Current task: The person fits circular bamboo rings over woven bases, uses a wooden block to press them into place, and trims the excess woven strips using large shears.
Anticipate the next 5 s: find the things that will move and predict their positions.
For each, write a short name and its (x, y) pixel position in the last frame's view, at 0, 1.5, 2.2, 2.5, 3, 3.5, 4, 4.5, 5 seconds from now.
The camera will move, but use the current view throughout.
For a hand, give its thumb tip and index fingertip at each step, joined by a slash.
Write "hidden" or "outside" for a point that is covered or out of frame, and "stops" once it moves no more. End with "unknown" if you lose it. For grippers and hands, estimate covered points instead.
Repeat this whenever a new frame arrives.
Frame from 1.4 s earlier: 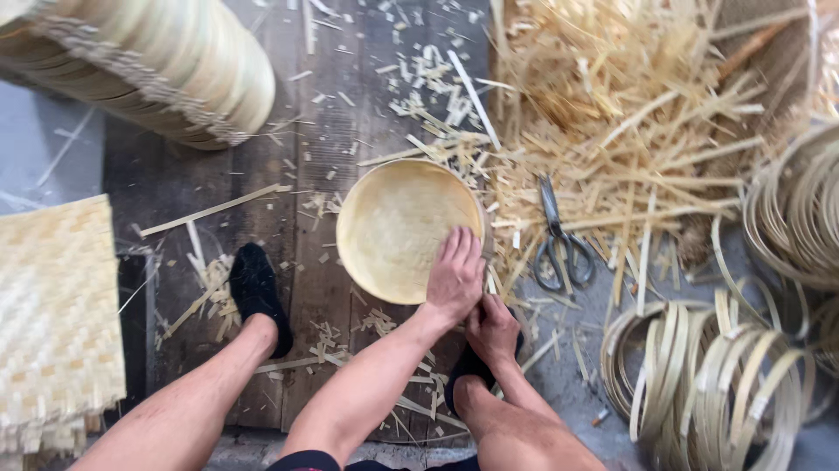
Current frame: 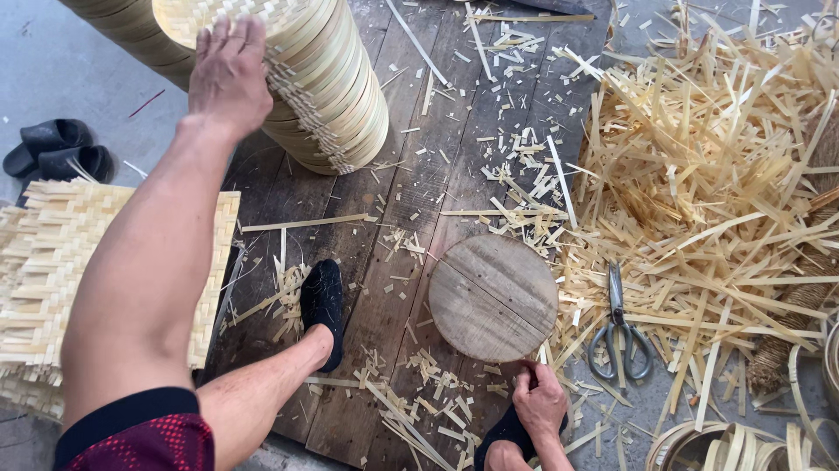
woven bamboo mat base: (111, 275) (476, 282) (479, 264) (494, 282) stops
bamboo rim ring: hidden hidden outside outside (768, 326) (650, 459) (559, 456) (523, 275) (516, 271)
left hand: (259, 62)/(254, 7) (419, 283)/(400, 269) (425, 266)/(401, 240) (428, 234)/(403, 206) (654, 338)/(687, 343) (595, 324)/(602, 343) (499, 252)/(497, 323) (417, 228)/(432, 249) (423, 224)/(428, 249)
right hand: (525, 370)/(526, 364) (535, 324)/(535, 321) outside outside (650, 392)/(683, 391) (611, 376)/(630, 341) (519, 338)/(523, 328) (662, 294)/(620, 291) (643, 287)/(608, 302)

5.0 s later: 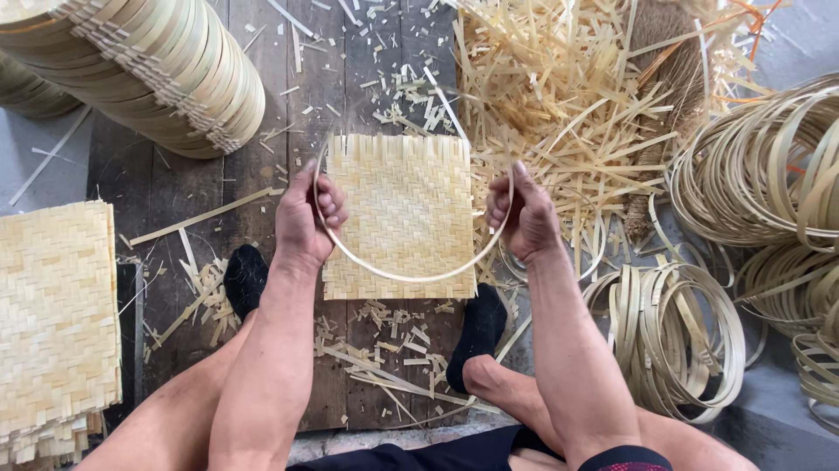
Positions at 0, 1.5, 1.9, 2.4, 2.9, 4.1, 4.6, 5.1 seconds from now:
woven bamboo mat base: (399, 217) (399, 217) (399, 217) (399, 217) (413, 206) (413, 216) (420, 221) (429, 222)
bamboo rim ring: (414, 183) (402, 225) (404, 225) (408, 232) (413, 227) (411, 236) (418, 240) (422, 241)
left hand: (310, 162)/(323, 186) (342, 222)/(336, 224) (345, 224)/(337, 223) (349, 221)/(340, 223) (370, 196)/(354, 178) (410, 175)/(410, 173) (416, 173)/(416, 171) (424, 176)/(422, 173)
right hand: (522, 165)/(500, 188) (462, 226)/(469, 221) (462, 225)/(471, 221) (470, 231)/(477, 226) (394, 277)/(404, 223) (389, 293)/(387, 248) (400, 289)/(392, 253) (405, 293)/(401, 253)

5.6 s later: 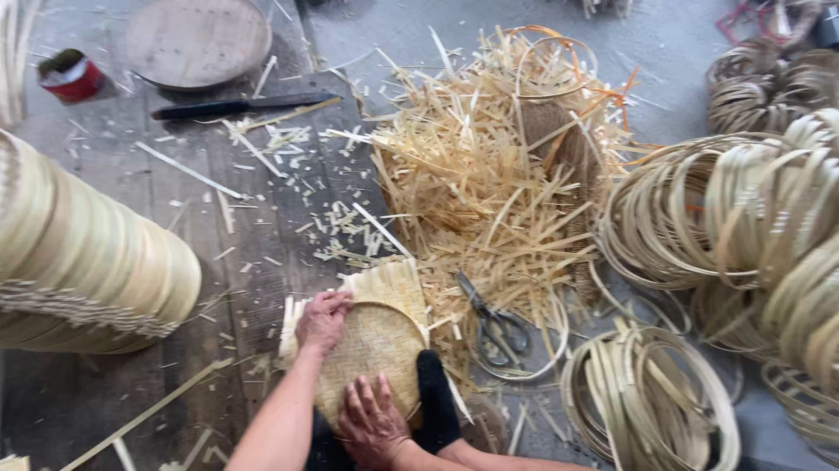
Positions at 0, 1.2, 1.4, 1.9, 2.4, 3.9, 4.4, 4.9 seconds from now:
round wooden mold with block handle: hidden hidden hidden hidden (337, 365) (347, 385) (362, 389) (360, 395)
woven bamboo mat base: (362, 356) (362, 377) (362, 381) (336, 351) (332, 307) (329, 322) (371, 326) (413, 448)
bamboo rim ring: (366, 369) (362, 379) (362, 383) (336, 353) (340, 369) (348, 386) (363, 390) (360, 395)
large metal shears: (489, 323) (489, 323) (489, 323) (489, 323) (489, 323) (454, 352) (436, 347) (434, 345)
thin bamboo hoop: (515, 334) (515, 334) (515, 334) (515, 334) (495, 329) (504, 212) stops
left hand: (352, 306)/(349, 296) (346, 301)/(340, 310) (316, 326)/(312, 343) (326, 321)/(302, 324) (349, 432)/(356, 406) (390, 387)/(326, 350) (393, 417)/(365, 351) (381, 437)/(378, 359)
right hand: (344, 441)/(342, 402) (387, 305)/(392, 319) (387, 305)/(394, 321) (486, 288)/(500, 289) (486, 383)/(487, 370) (458, 372)/(470, 346) (446, 356)/(461, 344) (448, 349)/(455, 334)

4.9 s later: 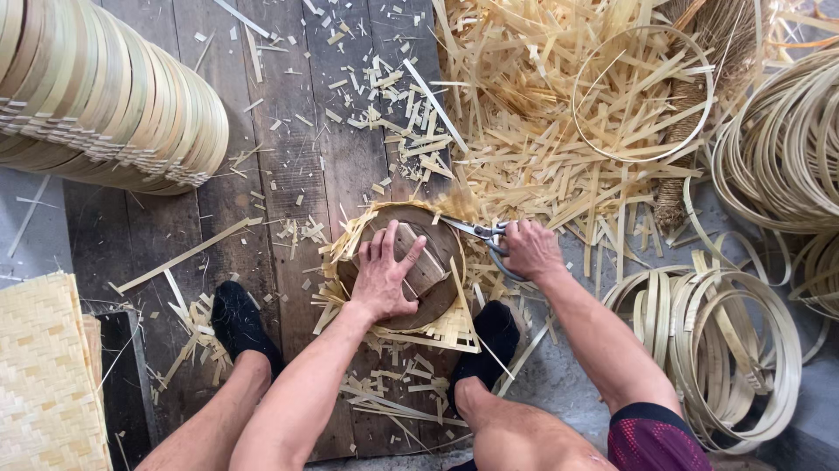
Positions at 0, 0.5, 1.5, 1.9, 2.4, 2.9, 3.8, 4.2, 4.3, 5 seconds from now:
woven bamboo mat base: (439, 327) (414, 341) (385, 209) (325, 296) (317, 279) (317, 254) (357, 208) (380, 202) (397, 199) hidden
large metal shears: (489, 238) (489, 234) (471, 235) (493, 248) (476, 250) (483, 242) (493, 256) (481, 250) (488, 252) (457, 242)
left hand: (413, 307)/(425, 237) (438, 277)/(373, 229) (407, 319)/(424, 242) (439, 296)/(386, 235) (435, 305)/(405, 239) (418, 324)/(420, 250) (428, 318)/(404, 235) (425, 319)/(404, 237) (434, 302)/(387, 233) (407, 325)/(410, 247)
right hand: (504, 245)/(516, 231) (498, 250)/(521, 231) (481, 248)/(496, 225) (500, 253)/(518, 240) (497, 259)/(503, 254) (498, 248)/(510, 242) (495, 258)/(512, 250) (491, 238)/(495, 233) (500, 242)/(505, 238) (477, 241)/(488, 233)

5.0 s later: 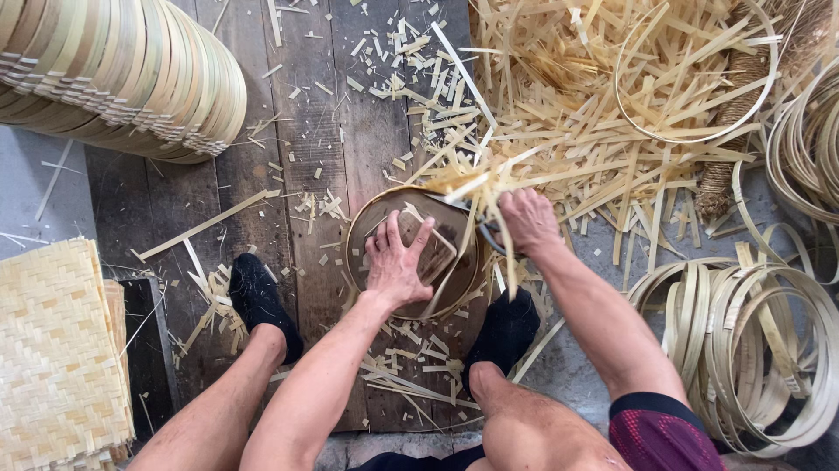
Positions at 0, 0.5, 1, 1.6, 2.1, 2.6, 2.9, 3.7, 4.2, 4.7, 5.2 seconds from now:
round wooden mold with block handle: (413, 253) (412, 258) (411, 257) (412, 258) (409, 260) (415, 260) (421, 269) (416, 271) (423, 242) (420, 223) (469, 243)
bamboo rim ring: (413, 253) (412, 258) (410, 256) (411, 258) (409, 259) (416, 258) (422, 267) (416, 271) (421, 242) (414, 224) (419, 212)
large metal shears: (480, 218) (477, 218) (475, 214) (496, 221) (506, 196) (556, 189) (559, 198) stops
left hand: (427, 300)/(433, 222) (413, 306)/(440, 233) (449, 284)/(422, 219) (429, 307)/(442, 241) (418, 314)/(449, 252) (426, 205)/(416, 190) (445, 210)/(435, 205) (363, 247)/(356, 243) (378, 276)/(386, 279) (377, 259)/(371, 229) (382, 220)/(381, 194)
right hand: (501, 217)/(513, 210) (505, 224)/(513, 205) (511, 224)/(517, 213) (522, 229)/(528, 216) (520, 208)/(534, 213) (545, 232)/(554, 223) (477, 258)/(483, 260) (474, 279)/(487, 278) (469, 276)/(467, 282) (438, 278)/(499, 200) (490, 265)/(501, 220)

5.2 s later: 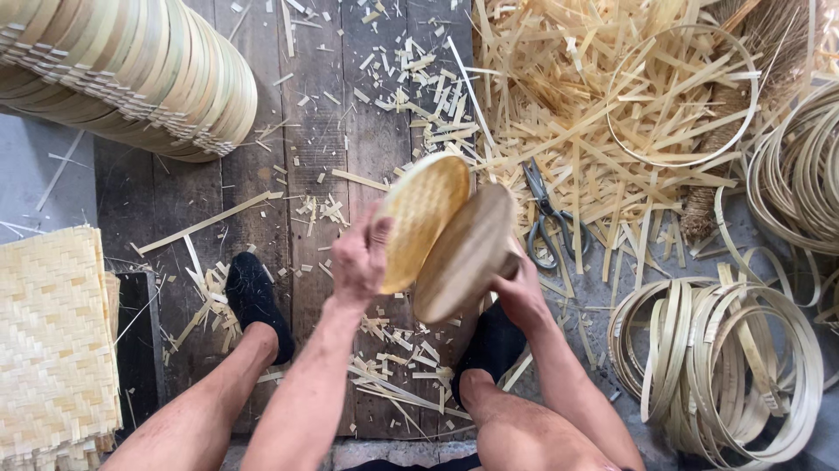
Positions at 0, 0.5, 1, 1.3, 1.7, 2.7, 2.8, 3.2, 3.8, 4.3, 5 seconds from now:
round wooden mold with block handle: (465, 254) (444, 239) (435, 239) stops
woven bamboo mat base: (419, 220) (348, 224) (417, 241) (408, 231) (258, 19) outside outside outside stops
bamboo rim ring: (419, 220) (347, 225) (415, 241) (406, 231) (246, 20) outside outside outside stops
left hand: (384, 226)/(383, 201) (270, 180)/(276, 173) (379, 184)/(372, 173) (442, 303)/(443, 271) (230, 109)/(230, 101) outside (14, 33)/(12, 10) (150, 157)/(127, 108) (285, 269)/(290, 243) (271, 313)/(277, 290) (268, 314)/(274, 294)
right hand: (485, 275)/(497, 233) (487, 256)/(462, 250) (502, 290)/(497, 278) (492, 289)/(493, 275) (498, 287)/(500, 276) (497, 287)/(500, 277) (496, 287)/(498, 276) (504, 287)/(505, 279) (500, 288)/(501, 279) (490, 281)/(489, 270) (491, 273)/(493, 262)

